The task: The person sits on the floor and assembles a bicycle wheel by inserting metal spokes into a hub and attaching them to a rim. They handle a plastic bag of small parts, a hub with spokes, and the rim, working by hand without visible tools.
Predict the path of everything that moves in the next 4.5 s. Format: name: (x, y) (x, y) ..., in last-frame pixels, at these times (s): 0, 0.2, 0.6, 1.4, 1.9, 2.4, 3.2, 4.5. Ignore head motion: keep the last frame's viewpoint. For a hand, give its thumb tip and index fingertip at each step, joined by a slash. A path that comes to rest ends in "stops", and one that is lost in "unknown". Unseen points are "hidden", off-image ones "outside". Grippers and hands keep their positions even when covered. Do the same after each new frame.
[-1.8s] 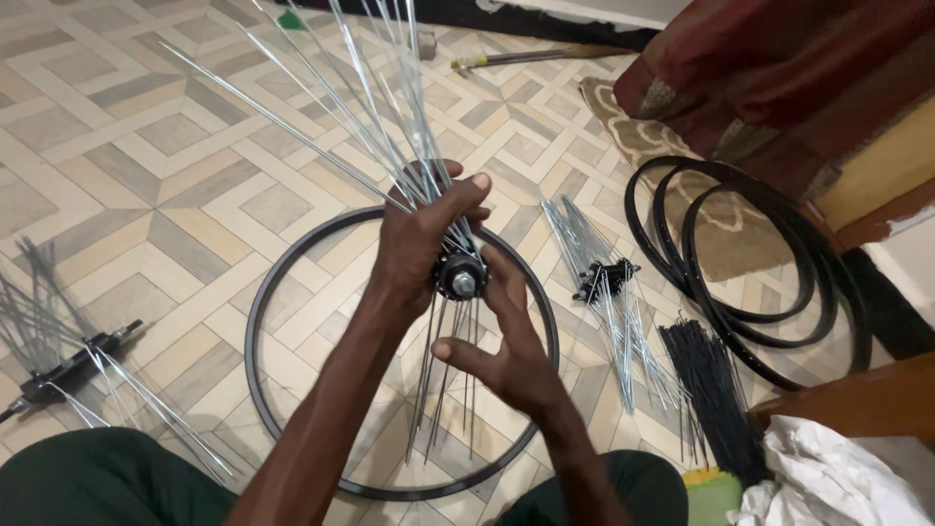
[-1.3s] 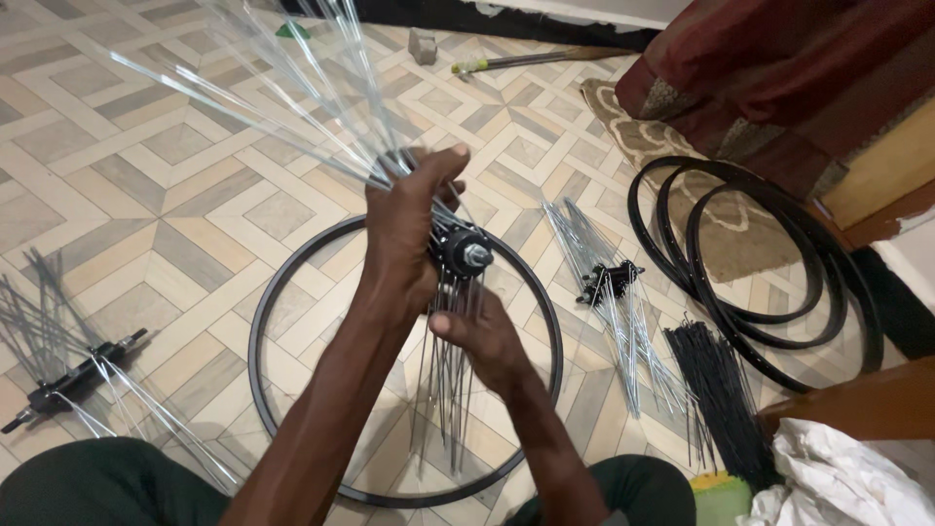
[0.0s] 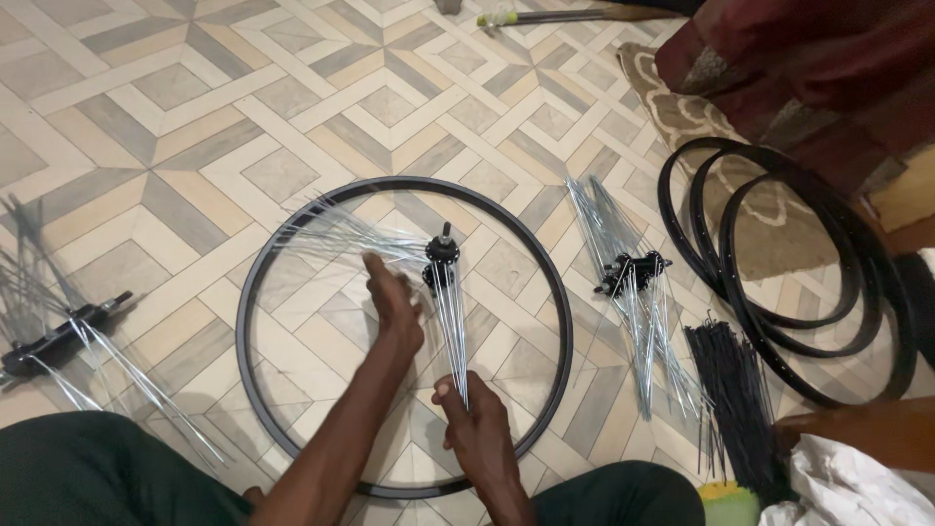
left hand: (376, 254)/(401, 268) (417, 278)/(432, 296) (445, 318)/(453, 321) (430, 281)/(429, 280) (455, 285)/(457, 289) (449, 279)/(449, 286) (443, 294)/(431, 318) (428, 286)/(427, 300)
right hand: (439, 382)/(438, 401) (437, 383)/(438, 398) (432, 391)/(433, 395) (435, 389)/(431, 386) (435, 390)/(421, 406) (489, 360)/(511, 334) (477, 366)/(458, 351) (468, 371)/(460, 345)

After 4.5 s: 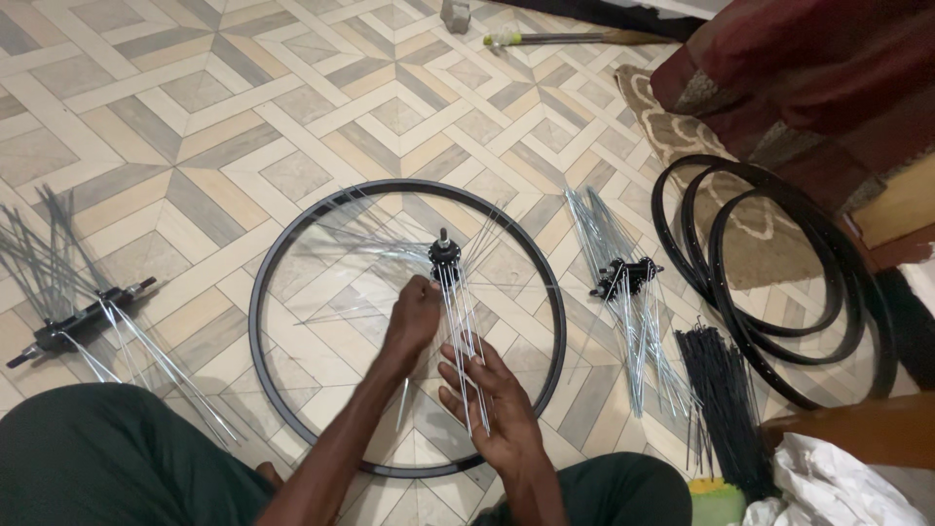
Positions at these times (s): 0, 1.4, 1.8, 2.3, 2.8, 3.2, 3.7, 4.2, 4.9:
left hand: (438, 283)/(436, 296) (442, 287)/(434, 308) (456, 299)/(440, 316) (426, 295)/(437, 301) (440, 299)/(443, 290) (443, 293)/(445, 288) (467, 302)/(467, 308) (466, 303)/(468, 307) (397, 294)/(393, 283)
right hand: (474, 359)/(467, 337) (473, 357)/(459, 336) (469, 359)/(456, 339) (470, 360)/(457, 340) (455, 366)/(452, 362) (467, 359)/(499, 317) (500, 353)/(459, 353) (548, 402)/(536, 398) (474, 374)/(456, 351)

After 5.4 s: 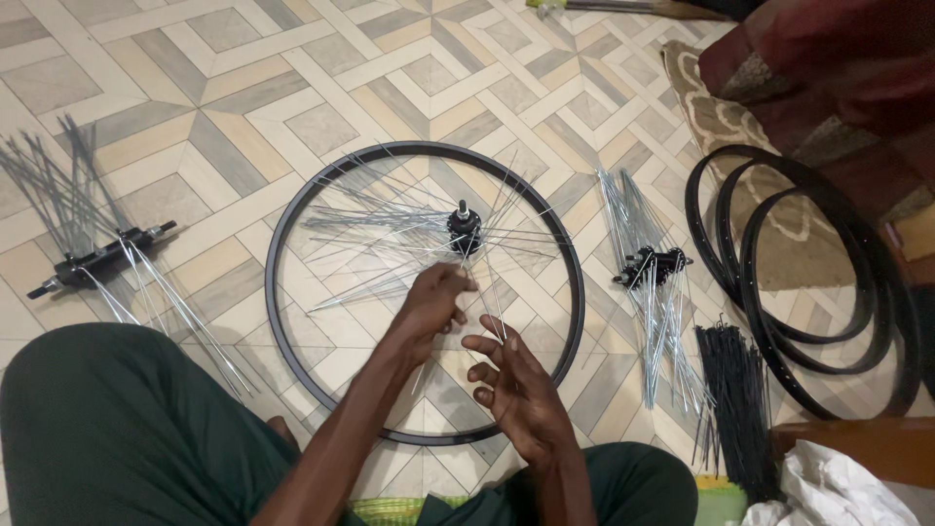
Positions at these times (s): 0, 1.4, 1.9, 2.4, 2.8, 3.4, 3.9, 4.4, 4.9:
black hub with silver spokes: (463, 229) (474, 229) (469, 230) (474, 238) (468, 234) (479, 247) (478, 252) (469, 241) (461, 227)
black bicycle rim: (424, 292) (424, 292) (423, 289) (464, 257) (467, 275) (487, 236) (475, 301) (462, 254) (454, 309)
left hand: (465, 278)/(469, 277) (505, 309)/(490, 292) (500, 296)/(482, 289) (494, 301)/(479, 298) (486, 300)/(475, 293) (485, 311)/(482, 316) (479, 309)/(482, 316) (473, 295)/(479, 298) (478, 285)/(477, 294)
right hand: (511, 335)/(480, 322) (537, 368)/(518, 355) (532, 391)/(561, 379) (601, 310)/(627, 285) (632, 281)/(651, 253) (646, 267)/(657, 232) (638, 345)/(676, 326) (624, 286)/(655, 255) (623, 354)/(663, 331)

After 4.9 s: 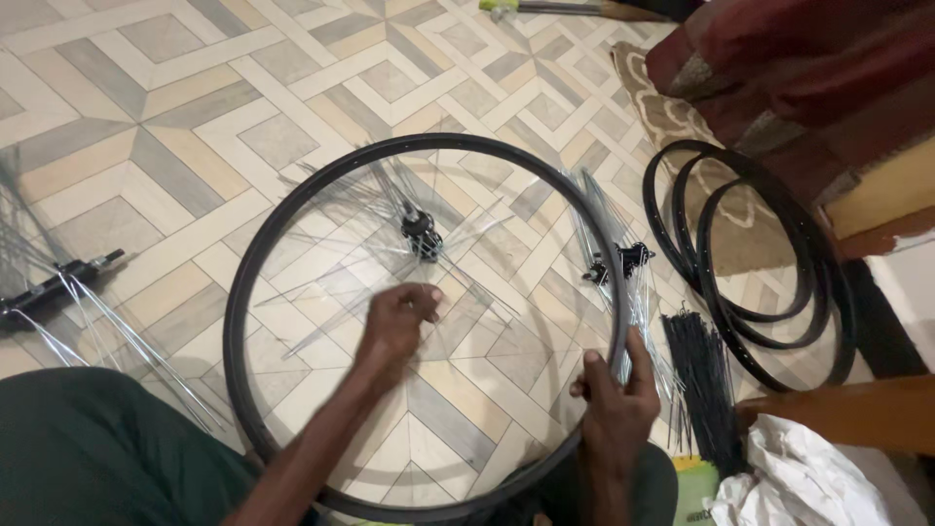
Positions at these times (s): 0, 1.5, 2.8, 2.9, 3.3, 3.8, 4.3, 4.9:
black hub with silver spokes: (421, 234) (442, 228) (435, 225) (434, 225) (433, 225) (430, 224) (435, 224) (434, 211)
black bicycle rim: (425, 327) (359, 290) (356, 291) (355, 292) (338, 282) (329, 285) (342, 284) (340, 276)
left hand: (442, 293)/(442, 301) (499, 286)/(488, 283) (487, 277)/(475, 274) (486, 276)/(476, 275) (478, 273)/(474, 269) (476, 272)/(475, 263) (499, 320)/(486, 300) (500, 316)/(500, 337)
right hand: (591, 352)/(626, 326) (643, 317)/(574, 280) (631, 321)/(568, 285) (629, 320)/(565, 286) (552, 327)/(537, 292) (525, 335)/(537, 297) (551, 315)/(547, 303) (550, 316)/(547, 304)

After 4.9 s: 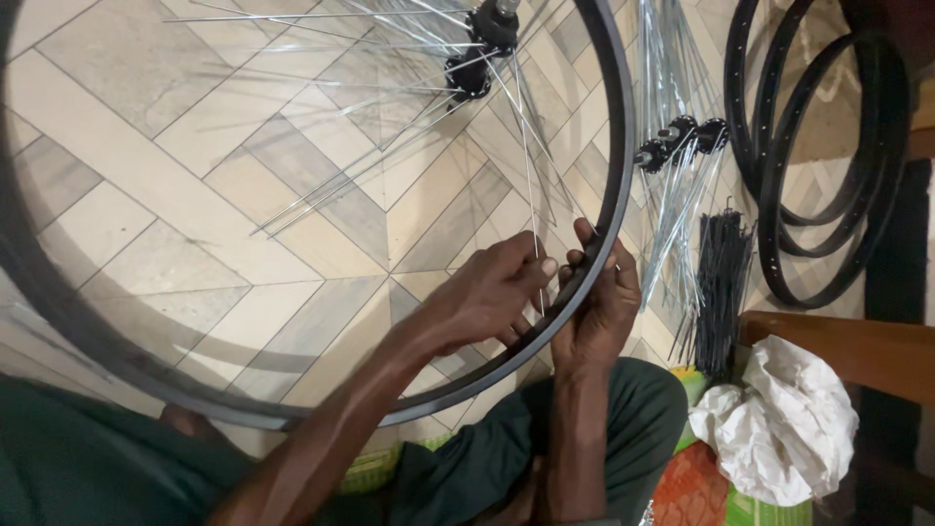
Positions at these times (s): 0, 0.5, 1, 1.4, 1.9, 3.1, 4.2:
black hub with silver spokes: (481, 51) (475, 59) (486, 73) (515, 74) (516, 88) (529, 75) (519, 61)
black bicycle rim: (304, 139) (304, 138) (298, 145) (280, 156) (270, 179) (278, 146) (294, 110)
left hand: (550, 258)/(539, 281) (558, 254)/(544, 278) (560, 286)/(541, 285) (559, 288)/(541, 278) (557, 298)/(538, 285) (553, 282)/(538, 271) (545, 259)/(532, 253)
right hand: (609, 260)/(606, 237) (607, 260)/(598, 239) (613, 263)/(601, 242) (689, 401)/(694, 384) (742, 460)/(734, 439) (606, 291)/(597, 283) (616, 264)/(603, 250)

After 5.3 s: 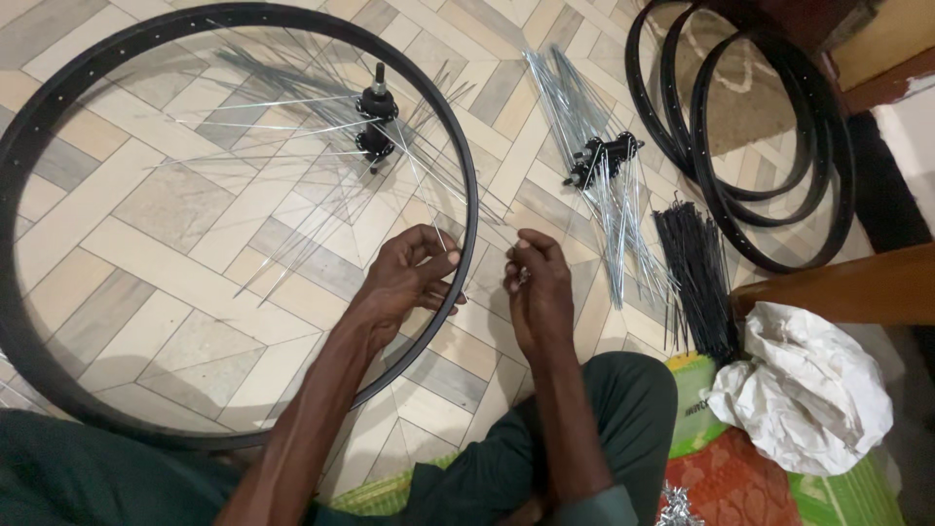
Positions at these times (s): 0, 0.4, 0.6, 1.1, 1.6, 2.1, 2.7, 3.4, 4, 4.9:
handful of small silver spoke nipples: (522, 275) (518, 280) (517, 285) (484, 347) (478, 353) (474, 340) (473, 334) (470, 335) (461, 346) (457, 345)
left hand: (461, 253)/(453, 254) (459, 254)/(454, 250) (458, 257)/(452, 240) (458, 256)/(453, 250) (461, 257)/(455, 250) (460, 258)/(454, 251) (458, 255)/(454, 246) (462, 254)/(458, 247) (463, 256)/(459, 248) (339, 198)/(333, 148)
right hand: (524, 244)/(519, 235) (527, 241)/(517, 236) (537, 245)/(514, 242) (490, 317)/(487, 309) (486, 318)/(485, 316) (482, 313)/(485, 306) (497, 293)/(480, 288) (490, 298)/(484, 291) (498, 294)/(470, 297) (485, 299)/(467, 307)

